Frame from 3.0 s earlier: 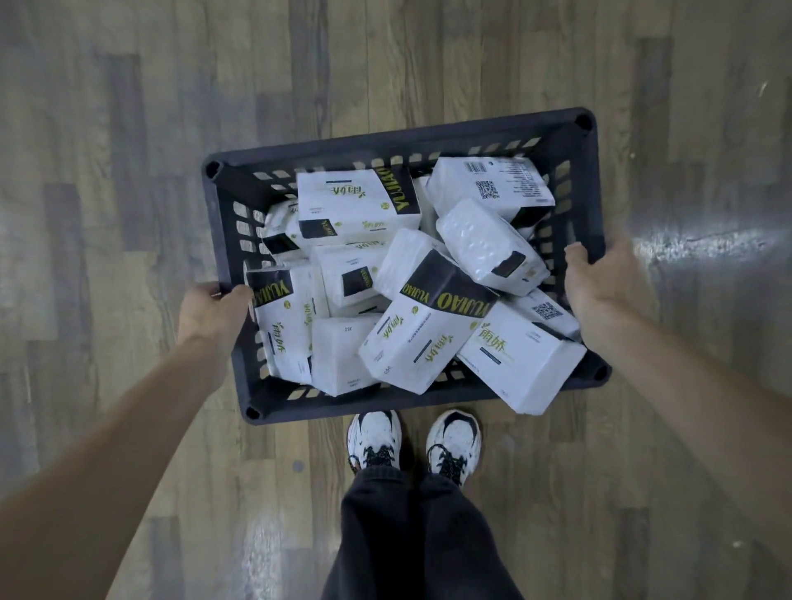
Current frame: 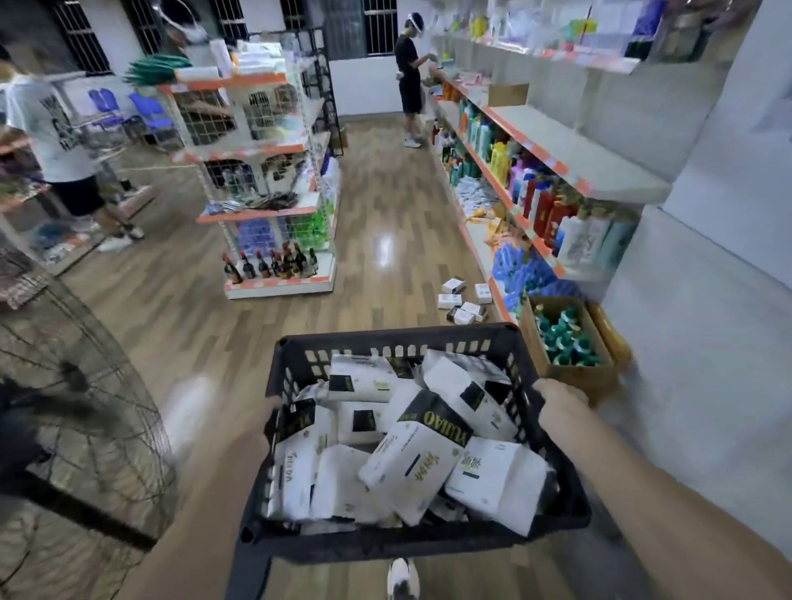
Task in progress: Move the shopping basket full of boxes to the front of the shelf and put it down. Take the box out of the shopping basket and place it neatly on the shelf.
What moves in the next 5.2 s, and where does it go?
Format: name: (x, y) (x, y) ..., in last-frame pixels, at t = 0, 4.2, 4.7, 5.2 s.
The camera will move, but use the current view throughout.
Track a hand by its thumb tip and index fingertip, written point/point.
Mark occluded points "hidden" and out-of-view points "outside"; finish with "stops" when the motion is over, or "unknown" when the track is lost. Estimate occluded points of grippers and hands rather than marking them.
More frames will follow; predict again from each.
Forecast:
black plastic shopping basket: (408, 445) hidden (443, 208) (459, 194)

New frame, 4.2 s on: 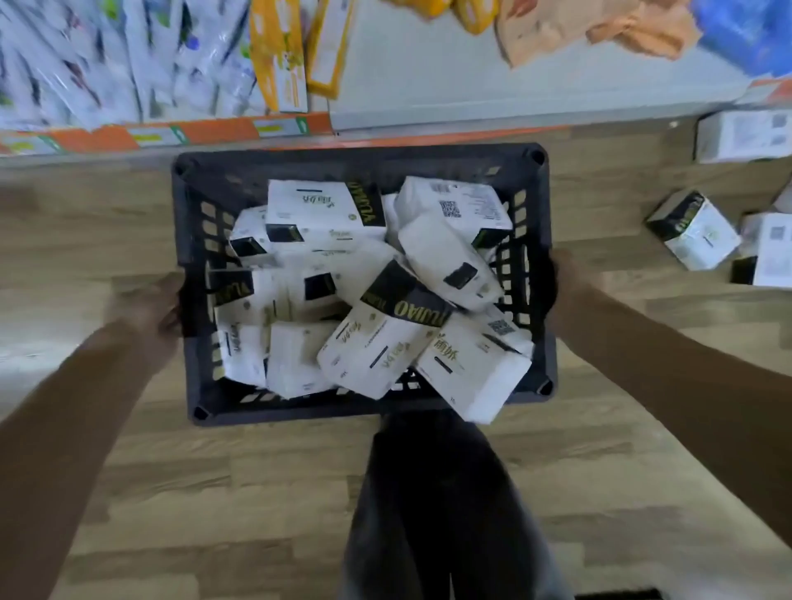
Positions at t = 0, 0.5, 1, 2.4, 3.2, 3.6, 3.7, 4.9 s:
black plastic shopping basket: hidden (354, 224) (356, 55) stops

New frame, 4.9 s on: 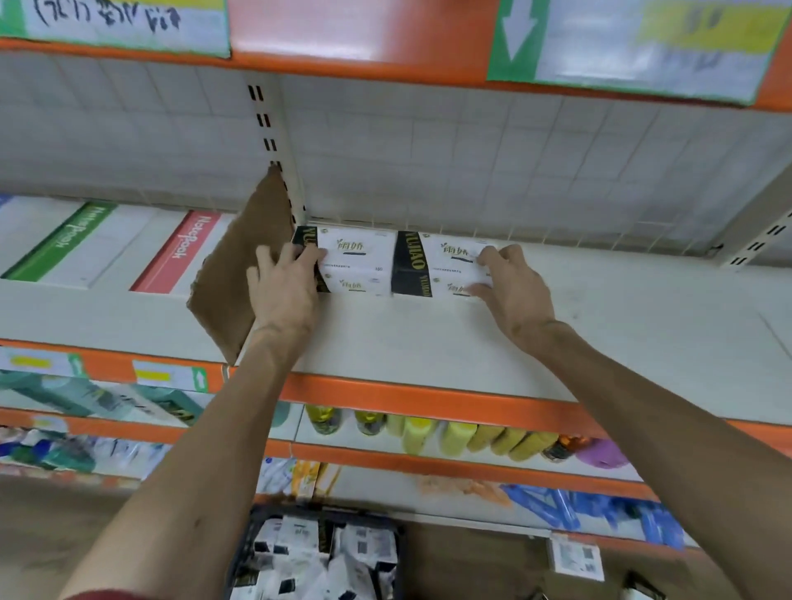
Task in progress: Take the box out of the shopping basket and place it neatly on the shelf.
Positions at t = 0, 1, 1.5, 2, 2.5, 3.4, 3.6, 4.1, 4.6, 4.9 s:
white and black tissue pack: (346, 260) (337, 225) stops
white and black tissue pack: (442, 265) (435, 235) stops
white and black tissue pack: outside outside outside outside outside (229, 538) (222, 458) (361, 323) (374, 309) (358, 304)
white and black tissue pack: (353, 582) (353, 582) (353, 582) (353, 582) (350, 597) (457, 519) (474, 447) (486, 354) (492, 340) (467, 316)
left hand: (299, 271)/(313, 247) (311, 387)/(325, 362) outside outside outside/(298, 589) (242, 489)/(223, 473) (249, 415)/(207, 447) (398, 378)/(405, 383) (355, 332)/(339, 290) (351, 328)/(332, 288)
right hand: (475, 283)/(483, 260) (418, 394)/(428, 361) outside/(365, 599) outside (350, 599)/outside (465, 586)/(497, 534) (493, 472)/(502, 477) (535, 329)/(547, 320) (525, 352)/(537, 323) (496, 332)/(527, 306)

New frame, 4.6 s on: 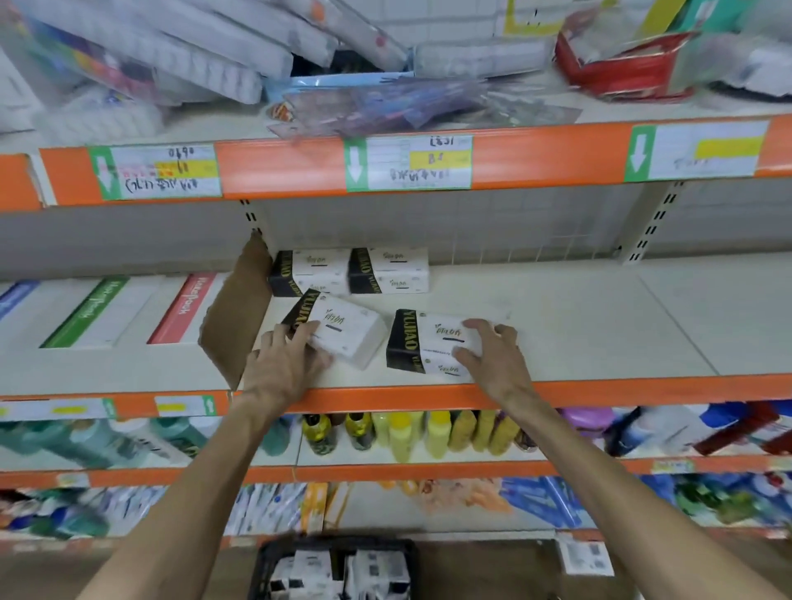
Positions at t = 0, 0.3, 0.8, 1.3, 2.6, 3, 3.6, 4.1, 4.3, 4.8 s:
white and black tissue pack: (334, 327) (323, 325) (308, 310) (307, 301) hidden hidden hidden hidden (307, 300) (307, 300)
white and black tissue pack: (436, 343) (413, 326) (392, 303) (388, 297) hidden hidden hidden hidden (394, 298) (394, 298)
white and black tissue pack: outside outside outside outside outside outside outside outside (286, 553) (267, 445)
white and black tissue pack: outside outside outside outside outside outside outside outside (362, 561) (385, 456)
left hand: (327, 349)/(313, 320) (324, 347)/(306, 318) (305, 335)/(288, 302) (294, 333)/(287, 294) outside outside outside outside (280, 561)/(258, 569) (225, 442)/(224, 453)
right hand: (456, 346)/(465, 324) (433, 335)/(457, 312) (414, 314)/(433, 292) (410, 305)/(427, 282) outside outside outside outside (359, 582)/(398, 548) (420, 422)/(425, 436)

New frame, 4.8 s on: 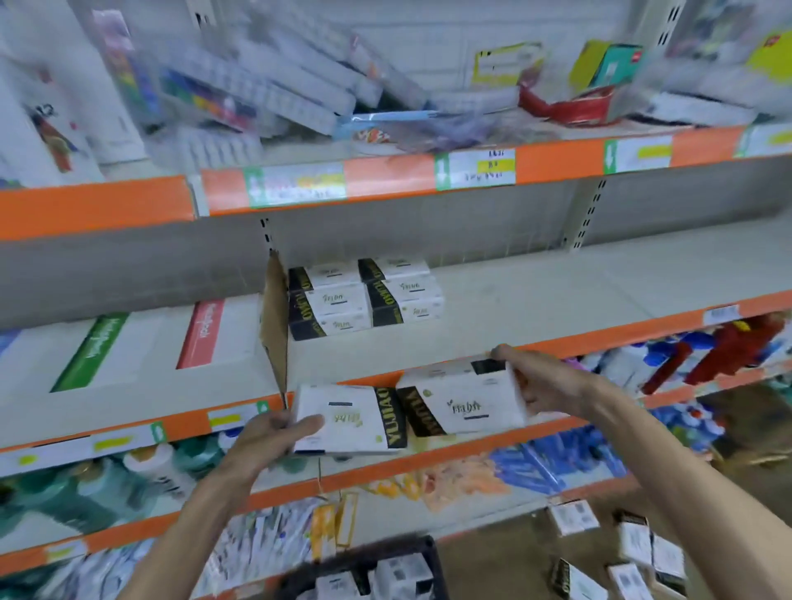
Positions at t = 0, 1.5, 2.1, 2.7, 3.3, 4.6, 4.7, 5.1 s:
white and black tissue pack: (350, 418) (352, 376) (357, 338) (335, 344) (340, 351) stops
white and black tissue pack: (460, 398) (457, 322) (441, 330) (417, 330) (418, 337) stops
white and black tissue pack: (403, 572) (403, 572) (403, 572) (403, 572) (403, 572) (402, 575) (403, 575) (399, 589)
left hand: (323, 416)/(306, 437) (337, 339)/(323, 349) (365, 361)/(322, 359) (338, 384)/(300, 362) (327, 411)/(297, 354) outside outside outside
right hand: (490, 361)/(485, 380) (475, 310)/(491, 307) (458, 319)/(479, 319) (436, 317)/(458, 321) (449, 351)/(461, 354) (391, 592)/outside (389, 577)/(388, 597) (392, 590)/outside

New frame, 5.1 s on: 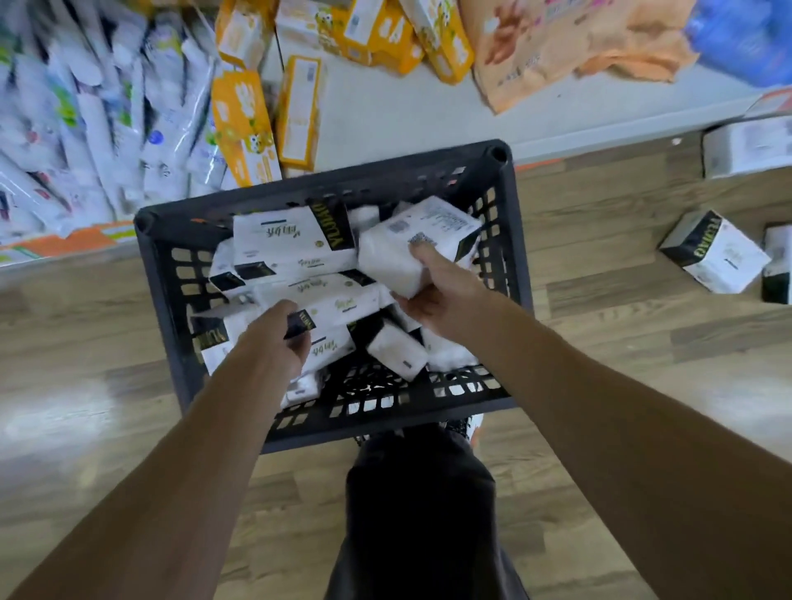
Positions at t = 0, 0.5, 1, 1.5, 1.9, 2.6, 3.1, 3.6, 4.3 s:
white and black tissue pack: (322, 306) outside hidden hidden hidden hidden hidden hidden hidden

